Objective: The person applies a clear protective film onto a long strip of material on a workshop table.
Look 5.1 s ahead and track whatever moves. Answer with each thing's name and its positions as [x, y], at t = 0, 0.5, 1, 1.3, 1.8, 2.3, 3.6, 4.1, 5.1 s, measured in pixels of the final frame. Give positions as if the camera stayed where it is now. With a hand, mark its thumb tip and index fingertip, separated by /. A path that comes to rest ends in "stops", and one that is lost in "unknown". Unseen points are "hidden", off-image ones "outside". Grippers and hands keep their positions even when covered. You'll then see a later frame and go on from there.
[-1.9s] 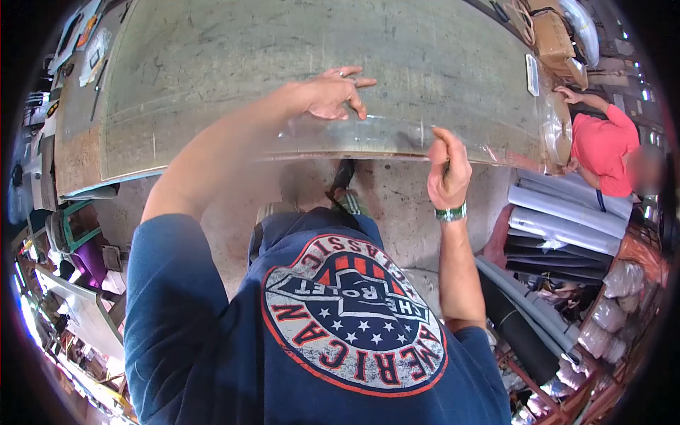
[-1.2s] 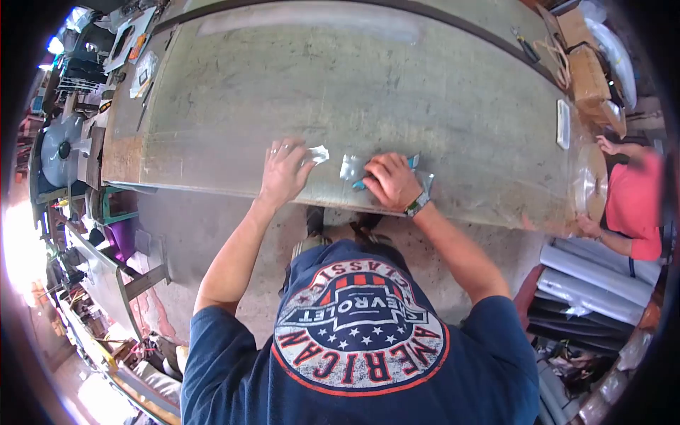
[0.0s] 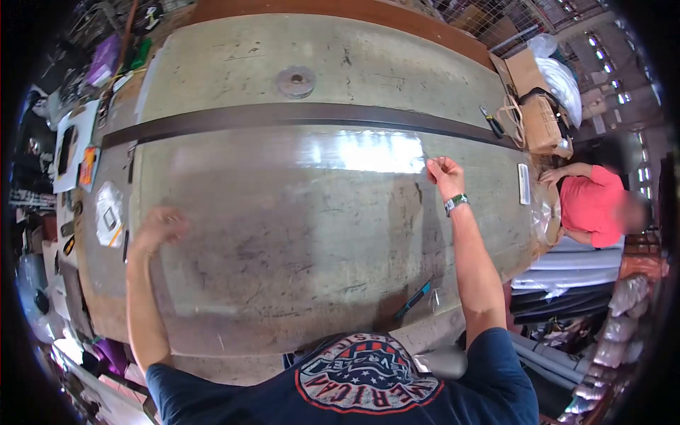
blue utility knife: [413, 300] [413, 300] [413, 300] [413, 300] [408, 305] [435, 263] [439, 246] stops
clear plastic film strip: [297, 175] [305, 158] [304, 154] [295, 134] stops
clear plastic film strip: [444, 297] [444, 297] [444, 297] [444, 297] [444, 297] [438, 303] [383, 343] [369, 342] [261, 327]
left hand: [185, 224]/[183, 225] [180, 151]/[176, 154] [165, 149]/[165, 150] [150, 202]/[154, 211] [397, 310]/[400, 300] [381, 317]/[381, 314] [349, 345]/[349, 342] [287, 358]/[280, 353] [169, 340]/[157, 340]
right hand: [427, 160]/[429, 165] [422, 140]/[423, 145] [429, 150]/[428, 148] [484, 211]/[483, 207] [426, 306]/[422, 298] [450, 268]/[453, 265] [396, 343]/[391, 344] [442, 333]/[440, 331] [373, 325]/[375, 324]

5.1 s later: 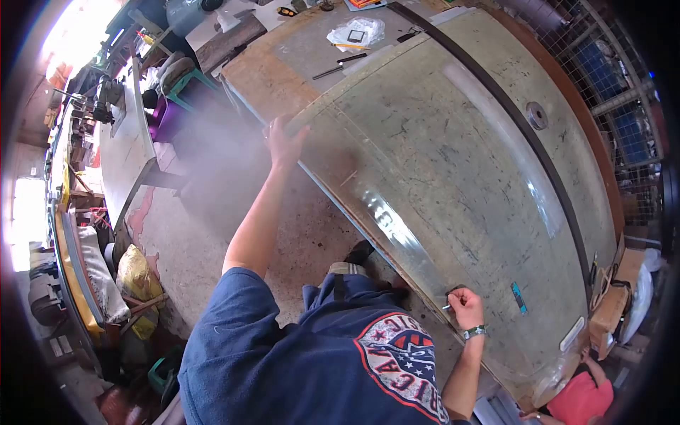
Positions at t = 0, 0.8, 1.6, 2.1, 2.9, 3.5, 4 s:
clear plastic film strip: [377, 210] [375, 209] [391, 244] [395, 241] [383, 229] stops
left hand: [306, 129]/[293, 119] [299, 121]/[292, 116] stops
right hand: [450, 296]/[451, 298] [451, 296]/[452, 298] [471, 321]/[471, 324] [472, 323]/[474, 325] [461, 314]/[467, 314] [463, 313]/[468, 313] [461, 320]/[465, 320]

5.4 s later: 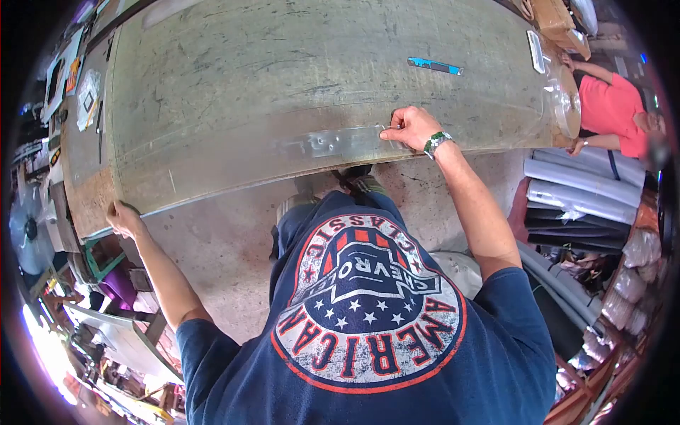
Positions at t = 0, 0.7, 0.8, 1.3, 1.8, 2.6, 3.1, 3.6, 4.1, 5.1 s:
blue utility knife: [436, 66] [436, 66] [436, 66] [431, 65] [471, 89] [400, 164] [396, 158] [440, 182] [406, 120] [412, 116]
clear plastic film strip: [250, 159] [256, 153] [257, 153] [263, 154] [258, 153] [243, 164] [238, 164] [238, 167] [245, 160] [272, 38]
clear plastic film strip: hidden hidden hidden hidden hidden hidden hidden [407, 148] [452, 132] [440, 127]
left hand: [115, 198]/[113, 205] [368, 139]/[384, 132] [366, 138]/[383, 131] [366, 138]/[381, 131] [366, 137]/[381, 130] [359, 136]/[377, 130] [361, 137]/[377, 128] [356, 133]/[377, 129] [357, 124]/[356, 108] [212, 114]/[209, 110]
right hand: [383, 137]/[399, 134] [387, 137]/[396, 129] [387, 137]/[397, 128] [443, 72]/[445, 64] [465, 73]/[460, 74] [393, 152]/[385, 152] [386, 142]/[382, 144] [425, 164]/[428, 148] [400, 133]/[402, 118] outside

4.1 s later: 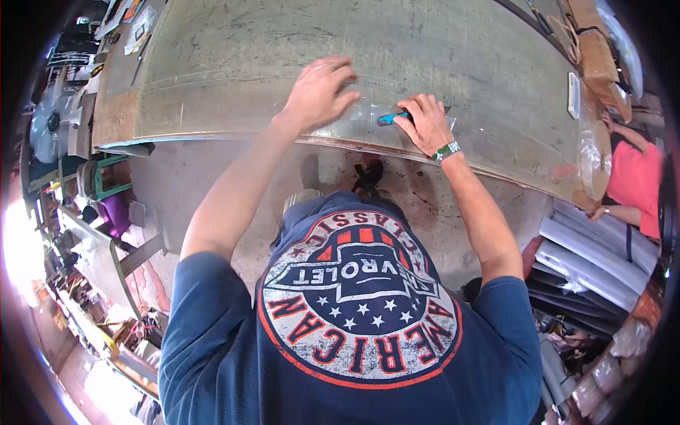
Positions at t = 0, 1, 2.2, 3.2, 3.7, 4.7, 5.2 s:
blue utility knife: [409, 115] [416, 112] [416, 112] [411, 114] [426, 102] [469, 75] [469, 75]
clear plastic film strip: [239, 104] [297, 12] outside outside stops
clear plastic film strip: [452, 133] [442, 129] [442, 129] [442, 129] [418, 128] [285, 106] [197, 130]
left hand: [352, 100]/[355, 85] [227, 61]/[227, 58] outside [351, 87]/[357, 70] [380, 107]/[383, 98] [207, 100]/[198, 83] [142, 127]/[135, 124]
right hand: [396, 121]/[402, 108] outside outside [419, 113]/[419, 95] [444, 102]/[448, 96] [346, 126]/[341, 115] [297, 126]/[297, 126]

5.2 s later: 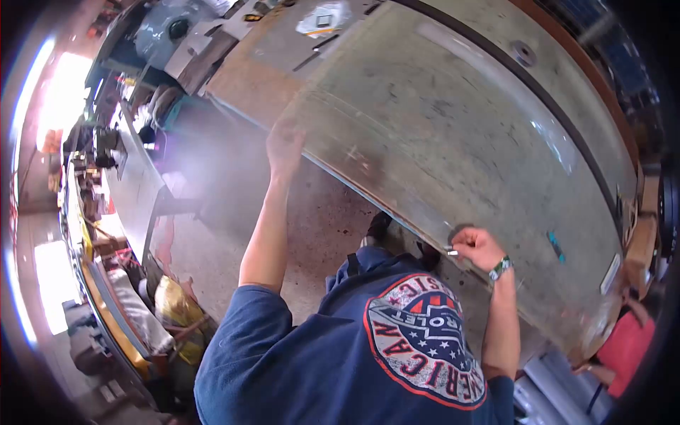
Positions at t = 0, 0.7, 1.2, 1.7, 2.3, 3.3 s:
clear plastic film strip: [367, 186] [357, 163] [362, 161] [420, 201] [437, 214] [432, 212]
left hand: [302, 132]/[294, 120] [289, 116]/[283, 111] [287, 113]/[283, 110] [284, 111]/[281, 108] [280, 110]/[277, 107] [412, 138]/[410, 118]
right hand: [456, 247]/[454, 245] [451, 231]/[452, 232] [452, 235]/[455, 233] [497, 269]/[498, 267] [507, 275]/[512, 276] [507, 275]/[516, 275]

